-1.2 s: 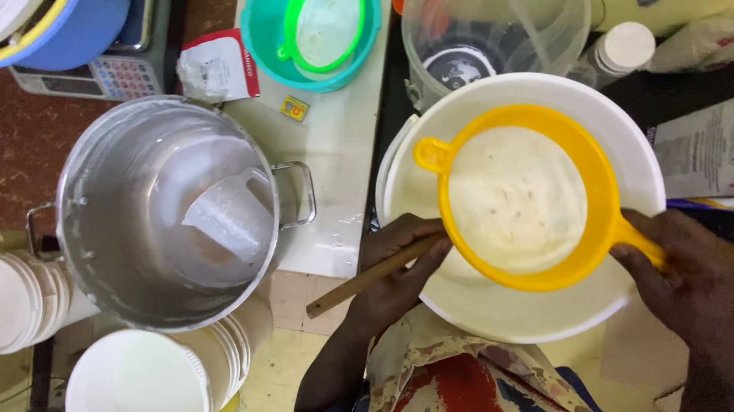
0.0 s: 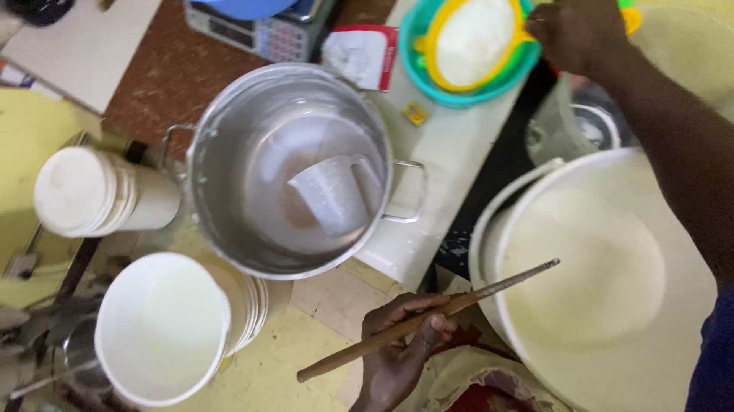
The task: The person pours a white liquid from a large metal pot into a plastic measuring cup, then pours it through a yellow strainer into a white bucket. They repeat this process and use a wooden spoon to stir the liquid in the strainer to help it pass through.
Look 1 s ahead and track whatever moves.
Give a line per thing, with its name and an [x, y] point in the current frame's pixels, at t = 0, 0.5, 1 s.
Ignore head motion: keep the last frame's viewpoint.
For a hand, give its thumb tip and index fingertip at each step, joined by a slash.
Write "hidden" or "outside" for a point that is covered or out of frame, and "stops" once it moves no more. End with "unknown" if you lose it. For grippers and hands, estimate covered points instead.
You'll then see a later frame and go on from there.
wooden-handled spoon: [430, 317] [377, 224] [449, 98]
left hand: [441, 315]/[446, 302] [368, 232]/[384, 218] [467, 104]/[434, 88]
right hand: [527, 22]/[543, 31] [570, 88]/[567, 26] outside

